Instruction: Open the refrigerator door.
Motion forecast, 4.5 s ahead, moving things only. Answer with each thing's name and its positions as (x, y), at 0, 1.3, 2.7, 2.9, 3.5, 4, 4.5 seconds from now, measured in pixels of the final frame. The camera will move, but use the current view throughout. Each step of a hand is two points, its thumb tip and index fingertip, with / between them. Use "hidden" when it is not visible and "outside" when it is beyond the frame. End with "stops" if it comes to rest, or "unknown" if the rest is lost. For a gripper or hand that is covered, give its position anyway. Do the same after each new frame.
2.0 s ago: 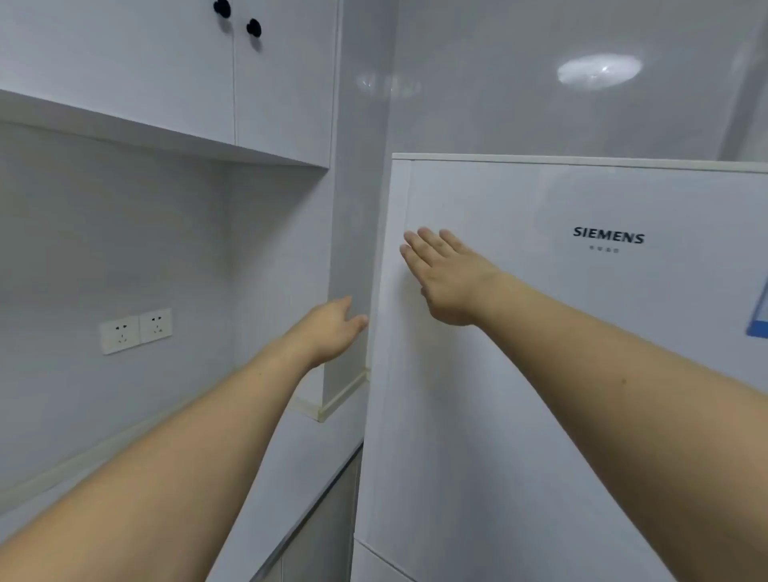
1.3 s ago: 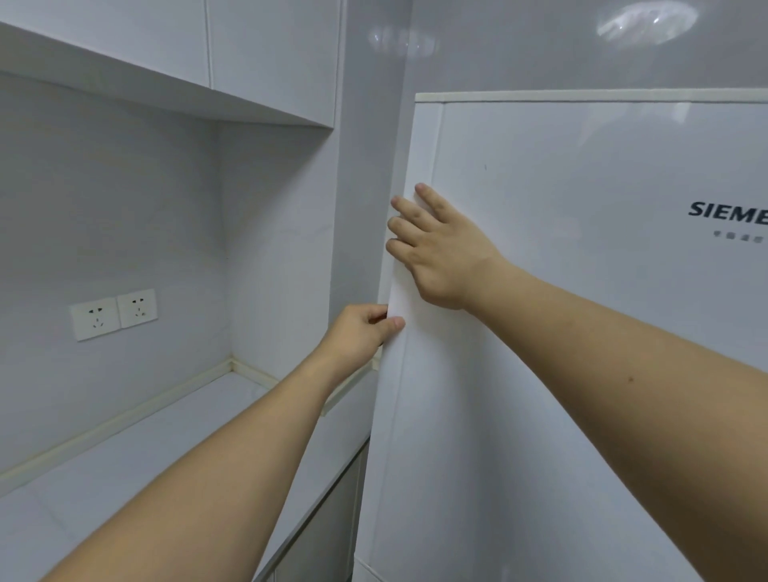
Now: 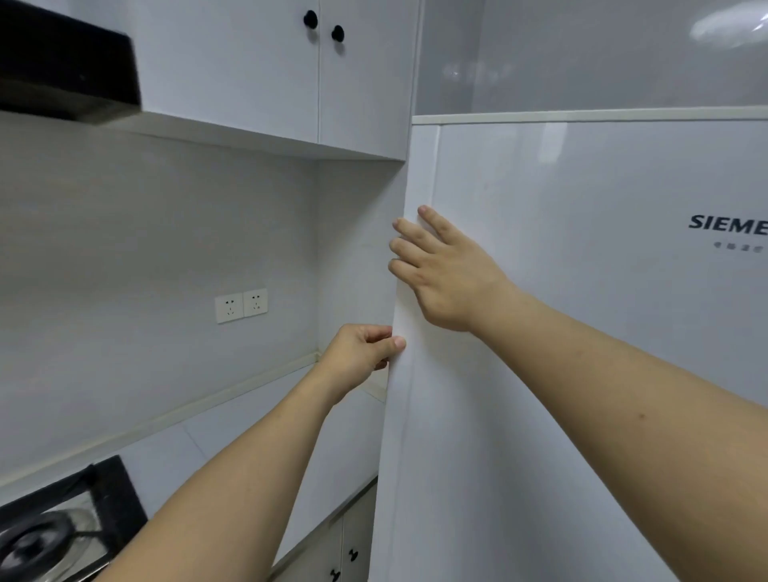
white upper refrigerator door: (582, 360) (645, 513) outside outside outside outside outside
left hand: (402, 341)/(412, 337) outside unknown
right hand: (419, 270)/(411, 260) (420, 546)/(344, 435) unknown

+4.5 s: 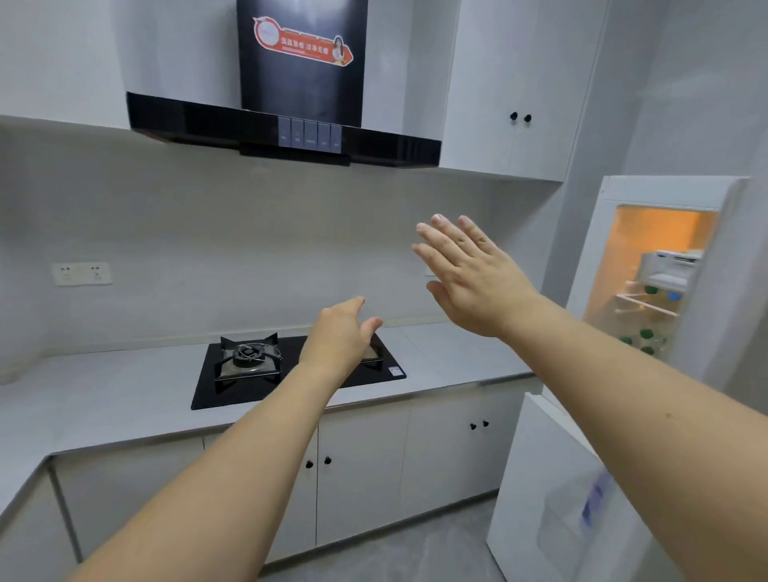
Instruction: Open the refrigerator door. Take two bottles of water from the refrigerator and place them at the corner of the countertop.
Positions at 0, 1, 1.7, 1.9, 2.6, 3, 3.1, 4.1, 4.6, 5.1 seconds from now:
blue-capped water bottle with blue label: hidden (674, 271) (674, 271) (674, 271) (674, 271) (674, 271) (674, 271) (676, 265) (660, 268) (631, 268)
green-capped water bottle: hidden (700, 276) (700, 276) (700, 276) (700, 276) (700, 276) (700, 276) (698, 271) (690, 279) (666, 278)
left hand: (377, 315)/(360, 294) (409, 269)/(401, 257) (510, 282)/(512, 275) (534, 287)/(540, 279) (630, 273)/(622, 277) (664, 267)/(659, 277) (666, 268)/(663, 277) (675, 273)/(670, 283) (662, 268)/(655, 281) (626, 264)/(624, 269)
right hand: (434, 279)/(430, 247) (456, 273)/(463, 256) (546, 288)/(561, 276) (563, 294)/(580, 283) (660, 288)/(682, 280) (695, 278)/(695, 286) (696, 274)/(698, 283) (693, 276)/(683, 285) (686, 284)/(675, 296) (668, 279)/(665, 289)

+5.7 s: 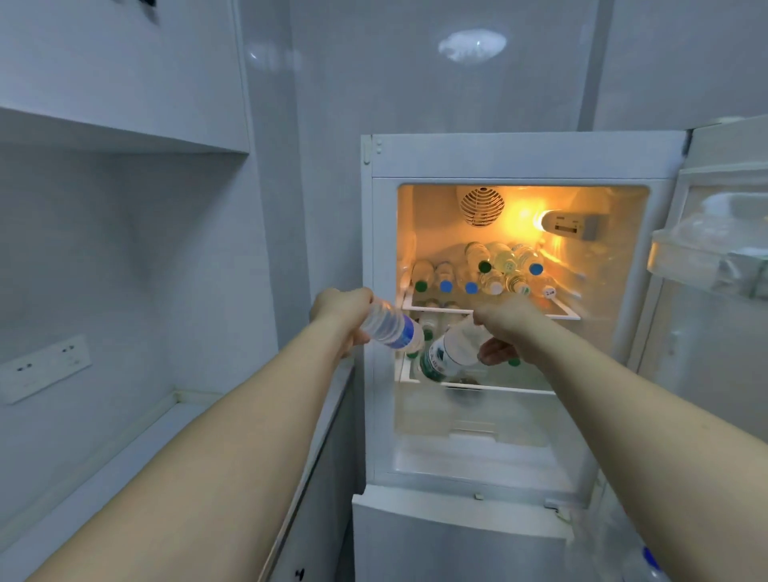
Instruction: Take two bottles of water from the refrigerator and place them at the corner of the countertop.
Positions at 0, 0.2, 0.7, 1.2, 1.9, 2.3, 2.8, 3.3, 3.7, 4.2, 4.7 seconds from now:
blue-capped water bottle with blue label: (391, 326) (354, 363) (260, 534) outside hidden hidden hidden hidden hidden hidden hidden
green-capped water bottle: (454, 350) (440, 414) (354, 489) outside outside hidden hidden hidden hidden hidden hidden
left hand: (373, 297)/(365, 301) (329, 322)/(323, 322) (259, 471)/(237, 476) outside unknown
right hand: (476, 318)/(485, 326) (437, 338)/(453, 355) (348, 441)/(363, 441) (243, 552)/(258, 536) outside unknown

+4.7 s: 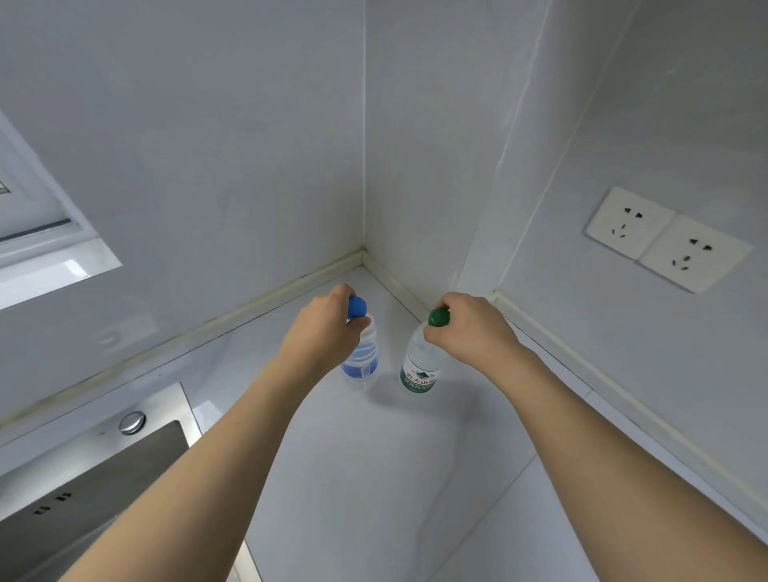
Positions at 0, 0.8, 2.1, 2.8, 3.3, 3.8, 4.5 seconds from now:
blue-capped water bottle with blue label: (360, 349) (337, 259) (333, 250) (329, 251) (329, 251) hidden hidden
green-capped water bottle: (424, 356) (365, 254) (354, 239) (354, 239) (354, 239) hidden hidden
left hand: (360, 312)/(350, 305) (335, 230)/(328, 224) (334, 221)/(325, 203) (412, 249)/(409, 216) (605, 355)/(613, 322) outside unknown
right hand: (432, 328)/(439, 321) (364, 232)/(369, 228) (357, 222)/(369, 206) (462, 288)/(483, 257) (675, 417)/(711, 388) outside unknown

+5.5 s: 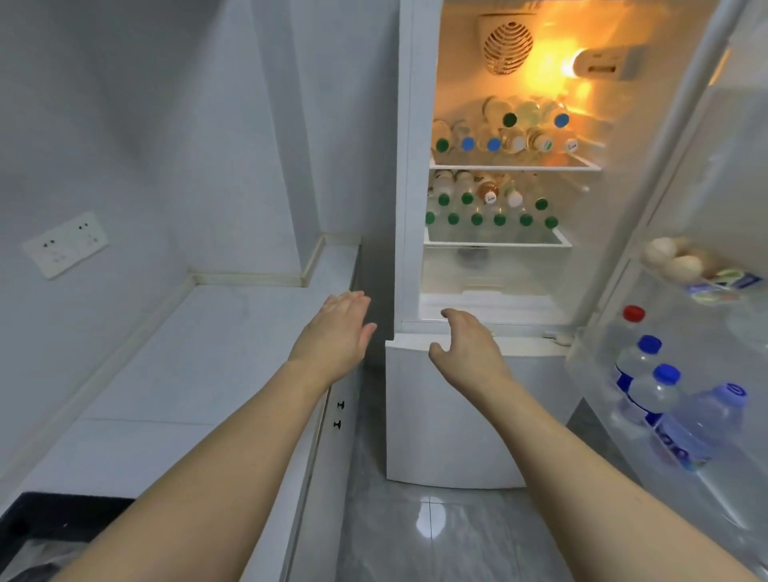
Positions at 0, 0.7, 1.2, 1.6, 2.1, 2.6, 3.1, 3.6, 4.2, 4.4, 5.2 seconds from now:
green-capped water bottle: (500, 113) (500, 113) (500, 113) (500, 113) (500, 113) (502, 107) (506, 110) (513, 109) (483, 144) (452, 185) (322, 308)
pale blue clear water bottle: (528, 113) (528, 113) (528, 113) (528, 113) (528, 113) (525, 105) (532, 105) (551, 94) (525, 146) (498, 185) (362, 298)
left hand: (372, 320)/(366, 293) (462, 241)/(458, 221) (487, 182)/(481, 164) (503, 139)/(499, 119) (513, 122)/(515, 94) (509, 121)/(519, 94) (504, 126)/(515, 103) (518, 110)/(527, 77) (505, 101)/(495, 96) (472, 141)/(464, 137) (324, 275)/(315, 275)
right hand: (436, 340)/(445, 307) (507, 256)/(515, 235) (522, 192)/(527, 178) (536, 140)/(537, 133) (532, 122)/(545, 96) (528, 119)/(538, 94) (539, 118)/(548, 109) (563, 99)/(569, 88) (541, 108)/(549, 106) (503, 148)/(516, 140) (353, 275)/(362, 268)

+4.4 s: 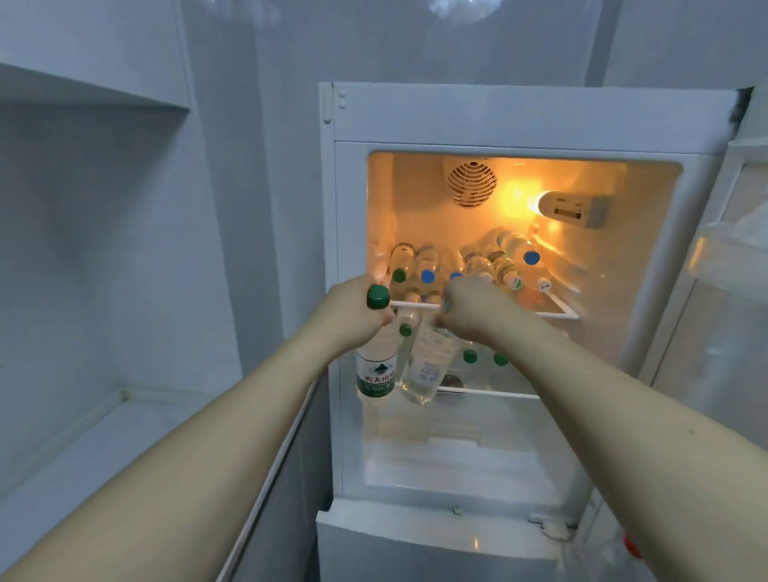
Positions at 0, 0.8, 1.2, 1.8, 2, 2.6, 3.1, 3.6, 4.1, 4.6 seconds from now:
green-capped water bottle: (377, 350) (195, 507) (103, 546) outside outside hidden hidden hidden hidden hidden
pale blue clear water bottle: (431, 358) (251, 496) (161, 539) outside outside hidden hidden hidden hidden hidden
left hand: (392, 310)/(380, 305) (196, 467)/(185, 465) (96, 504)/(85, 502) outside outside unknown
right hand: (434, 317)/(449, 309) (244, 461)/(255, 453) (151, 505)/(162, 495) outside outside unknown

